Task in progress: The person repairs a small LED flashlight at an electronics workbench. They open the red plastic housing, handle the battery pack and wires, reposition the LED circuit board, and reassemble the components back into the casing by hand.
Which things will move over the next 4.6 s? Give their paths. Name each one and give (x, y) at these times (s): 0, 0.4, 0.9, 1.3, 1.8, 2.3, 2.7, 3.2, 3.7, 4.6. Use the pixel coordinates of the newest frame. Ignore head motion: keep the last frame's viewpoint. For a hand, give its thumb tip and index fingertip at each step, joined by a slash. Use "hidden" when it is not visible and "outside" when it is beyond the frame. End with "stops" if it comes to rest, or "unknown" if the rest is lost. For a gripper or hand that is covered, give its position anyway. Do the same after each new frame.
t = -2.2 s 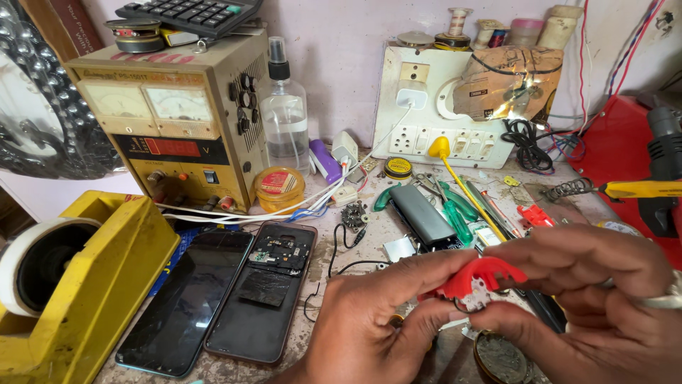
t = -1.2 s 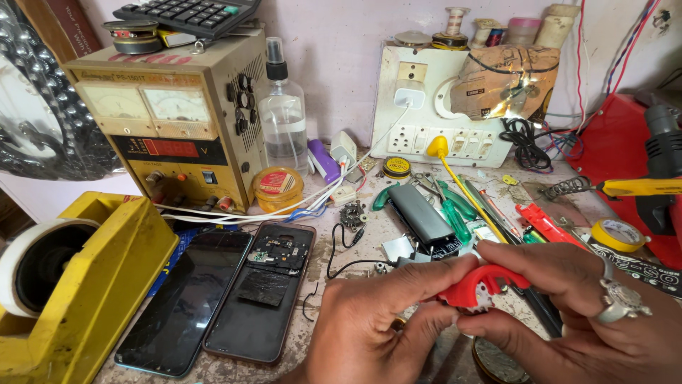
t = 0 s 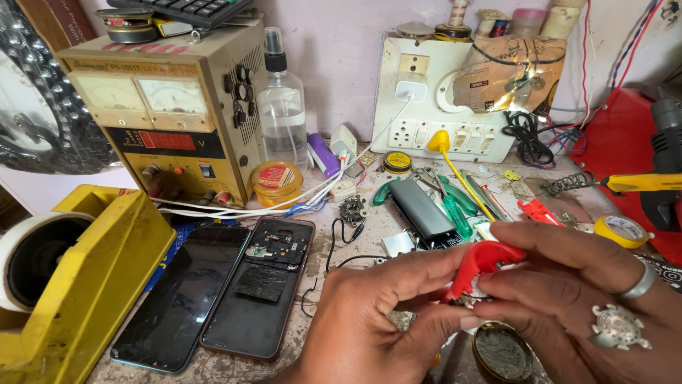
red flashlight housing with circuit board: (476, 273) (467, 280) (462, 279) (460, 289) (466, 303) (419, 232) (378, 190) (366, 187) (391, 190) (430, 250)
orange cylindrical battery: hidden hidden hidden (437, 373) (440, 381) (409, 320) (375, 286) (364, 273) (412, 290) (453, 278)
thin LED strip board: hidden hidden hidden hidden hidden hidden (435, 298) (491, 284) (430, 322) (417, 359)
left hand: (464, 313)/(474, 252) (459, 316)/(462, 260) (450, 307)/(463, 249) (468, 302)/(472, 241) (476, 313)/(483, 263) (413, 230)/(411, 196) (374, 192)/(366, 159) (366, 188)/(351, 151) (381, 196)/(371, 154) (430, 261)/(426, 205)
right hand: (495, 298)/(499, 274) (505, 298)/(497, 254) (487, 314)/(470, 276) (497, 287)/(478, 262) (493, 279)/(481, 263) (445, 328)/(435, 244) (442, 332)/(437, 292) (484, 307)/(470, 281) (439, 327)/(429, 280) (475, 278)/(466, 242)

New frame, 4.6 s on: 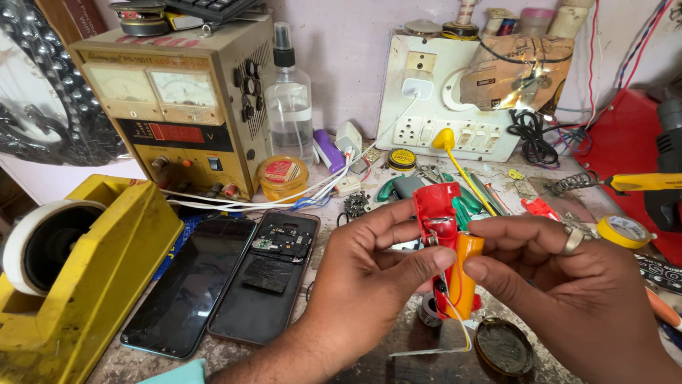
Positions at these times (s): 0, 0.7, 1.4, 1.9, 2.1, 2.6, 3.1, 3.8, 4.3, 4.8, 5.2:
red flashlight housing with circuit board: (442, 247) (447, 252) (429, 244) (421, 234) (402, 218) (405, 227) (427, 249) (393, 236) (398, 239) (394, 228) (401, 228)
orange cylindrical battery: (464, 275) (460, 274) (439, 259) (431, 244) (411, 225) (412, 232) (435, 252) (394, 235) (403, 241) (393, 235) (405, 239)
thin LED strip board: (428, 352) (431, 354) (422, 345) (466, 325) (429, 321) (468, 272) (478, 279) (432, 250) (435, 252) (444, 226) (458, 234)
translucent white plastic LED cover: hidden hidden hidden hidden hidden hidden hidden (469, 254) (490, 259) (485, 261) (468, 258)
left hand: (443, 258)/(439, 203) (449, 270)/(448, 210) (427, 249)/(425, 201) (440, 253)/(421, 194) (419, 233)/(395, 180) (430, 258)/(382, 183) (439, 304)/(414, 185) (396, 264)/(395, 201) (406, 282)/(405, 205) (426, 266)/(402, 198) (437, 274)/(415, 201)
right hand: (485, 276)/(477, 240) (482, 274)/(484, 246) (464, 284)/(453, 245) (466, 273)/(453, 231) (438, 314)/(439, 241) (472, 297)/(475, 288) (480, 293)/(467, 269) (535, 213)/(534, 210) (487, 247)/(498, 223) (486, 246)/(471, 212) (479, 250)/(476, 218)

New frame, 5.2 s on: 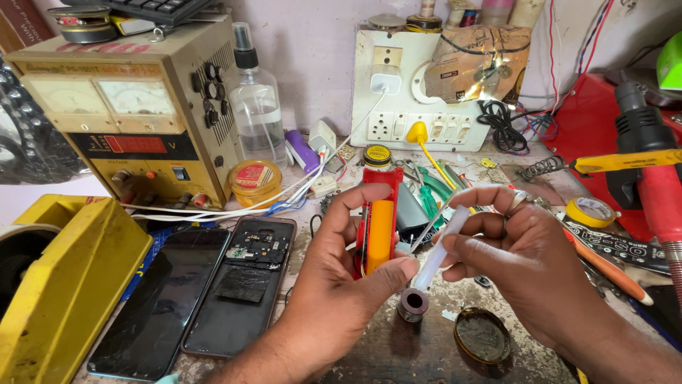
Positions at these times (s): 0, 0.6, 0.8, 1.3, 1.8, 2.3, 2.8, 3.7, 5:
red flashlight housing with circuit board: (376, 224) (375, 222) (385, 225) (371, 220) (366, 209) (358, 189) (359, 193) (380, 202) (368, 202)
orange cylindrical battery: (379, 235) (378, 231) (388, 237) (376, 219) (376, 219) (370, 209) (372, 212) (389, 224) (379, 213)
thin LED strip board: (430, 225) (435, 216) (458, 225) (440, 240) (438, 239) (440, 233) (443, 235) (450, 242) (454, 250)
translucent white plastic LED cover: (440, 249) (441, 245) (446, 249) (433, 240) (432, 240) (439, 232) (442, 234) (449, 242) (454, 251)
left hand: (413, 267)/(388, 196) (405, 267)/(386, 191) (413, 274)/(401, 195) (391, 257)/(382, 174) (389, 272)/(386, 171) (372, 252)/(381, 152) (381, 256)/(380, 159) (394, 272)/(404, 168) (403, 267)/(380, 157)
right hand: (454, 239)/(450, 208) (469, 230)/(458, 197) (467, 239)/(457, 192) (484, 240)/(482, 227) (489, 229)/(485, 218) (483, 230)/(468, 210) (491, 227)/(477, 212) (471, 242)/(465, 221) (462, 258)/(450, 241)

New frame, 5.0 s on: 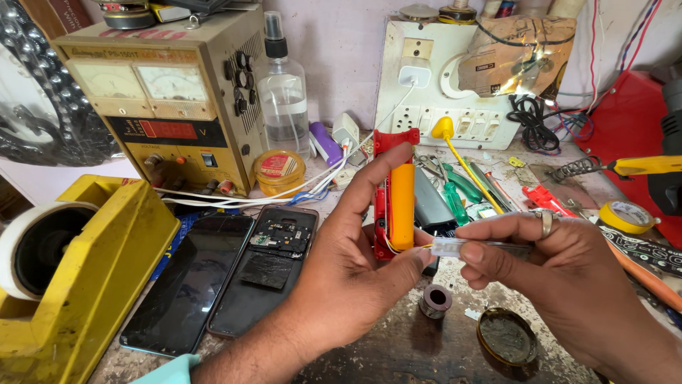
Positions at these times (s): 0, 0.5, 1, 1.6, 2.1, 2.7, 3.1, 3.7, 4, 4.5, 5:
red flashlight housing with circuit board: (391, 195) (393, 199) (398, 203) (363, 193) (358, 187) (386, 204) (425, 238) (438, 254) (438, 252) (439, 247) (439, 239)
orange cylindrical battery: (402, 207) (402, 212) (406, 218) (374, 202) (369, 197) (394, 212) (429, 238) (444, 258) (442, 261) (439, 262) (437, 258)
thin LED strip board: (476, 249) (478, 251) (479, 257) (460, 227) (456, 222) (467, 237) (468, 260) (456, 278) (469, 267) (468, 258) (469, 249)
translucent white plastic LED cover: (477, 249) (479, 251) (478, 257) (461, 226) (458, 221) (467, 236) (468, 260) (456, 278) (469, 267) (468, 258) (472, 247)
left hand: (424, 262)/(406, 151) (434, 269)/(410, 159) (435, 271)/(419, 163) (410, 240)/(380, 153) (406, 237)/(375, 148) (418, 252)/(415, 169) (431, 265)/(450, 201) (438, 279)/(454, 215) (448, 285)/(449, 220) (458, 291)/(459, 236) (449, 280)/(440, 221)
right hand: (483, 258)/(470, 239) (474, 261)/(464, 241) (473, 268)/(465, 251) (503, 236)/(488, 201) (533, 215)/(499, 197) (522, 243)/(515, 227) (515, 242)/(500, 230) (500, 257)/(489, 245) (495, 262)/(487, 246) (497, 250)/(491, 226) (498, 248)/(498, 221)

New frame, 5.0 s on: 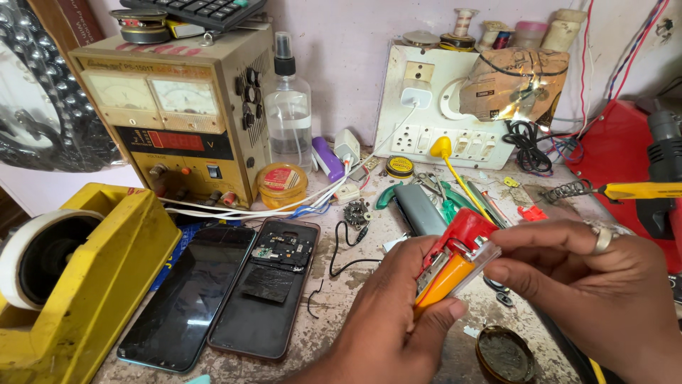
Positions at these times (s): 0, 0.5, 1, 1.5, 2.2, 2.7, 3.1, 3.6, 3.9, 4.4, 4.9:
red flashlight housing with circuit board: (445, 261) (446, 261) (455, 262) (455, 268) (414, 271) (406, 259) (410, 254) (402, 241) (407, 241) (415, 245) (421, 245)
orange cylindrical battery: (443, 281) (444, 283) (450, 289) (448, 296) (417, 278) (411, 264) (420, 259) (412, 244) (416, 245) (424, 247) (428, 249)
thin LED strip board: (472, 271) (469, 267) hidden hidden (432, 272) (422, 256) (427, 251) (422, 234) (426, 234) (432, 236) (437, 237)
translucent white plastic LED cover: (474, 269) (471, 265) (479, 260) (475, 281) (432, 272) (422, 256) (427, 251) (422, 234) (426, 234) (432, 236) (437, 237)
empty red flashlight casing half: (532, 214) (532, 214) (532, 214) (532, 214) (532, 214) (552, 226) (508, 226) (494, 256) (494, 255) (502, 256) (508, 257)
left hand: (455, 303)/(446, 243) (450, 297)/(442, 239) (460, 305)/(448, 248) (461, 319)/(459, 264) (442, 289)/(427, 253) (438, 274)/(411, 231) (408, 244)/(417, 225) (428, 258)/(359, 174) (429, 268)/(392, 184) (438, 296)/(391, 187) (428, 301)/(389, 187)
right hand: (500, 270)/(501, 244) (498, 270)/(499, 256) (501, 263)/(512, 230) (494, 295)/(490, 249) (533, 222)/(541, 205) (562, 242)/(554, 214) (512, 240)/(501, 209) (462, 294)/(470, 267) (458, 296)/(461, 276) (464, 288)/(453, 267) (468, 291)/(453, 266)

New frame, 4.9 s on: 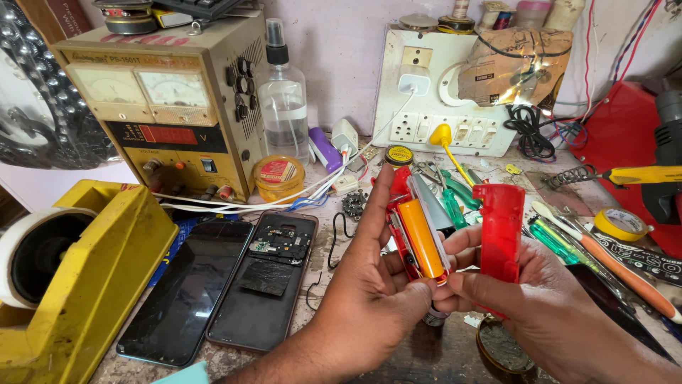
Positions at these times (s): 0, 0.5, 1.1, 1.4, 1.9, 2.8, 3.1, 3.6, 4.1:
red flashlight housing with circuit board: (415, 235) (414, 235) (438, 240) (444, 236) (446, 233) (414, 250) (407, 241) (417, 245) (389, 252)
orange cylindrical battery: (421, 239) (423, 248) (450, 250) (454, 255) (455, 253) (424, 266) (416, 255) (433, 268) (442, 277)
thin LED strip board: (429, 226) (433, 235) hidden hidden hidden (433, 255) (427, 241) (429, 231) (403, 244)
translucent white plastic LED cover: (429, 226) (433, 235) (455, 214) (464, 221) (466, 217) (433, 253) (427, 241) (429, 231) (403, 244)
empty red flashlight casing half: (501, 245) (488, 258) (496, 242) (504, 248) (508, 245) (485, 239) (482, 277) stops
left hand: (421, 291)/(381, 176) (427, 293)/(371, 175) (439, 262)/(449, 209) (443, 269)/(457, 215) (439, 261)/(459, 212) (416, 258)/(425, 225) (409, 249)/(413, 215) (422, 261)/(425, 218) (402, 251)/(368, 197)
right hand: (463, 280)/(448, 255) (458, 270)/(445, 247) (453, 276)/(453, 248) (456, 282)/(463, 252) (454, 282)/(458, 250) (464, 257)/(487, 220) (449, 248)/(456, 201) (438, 282)/(452, 260) (448, 284)/(447, 252)

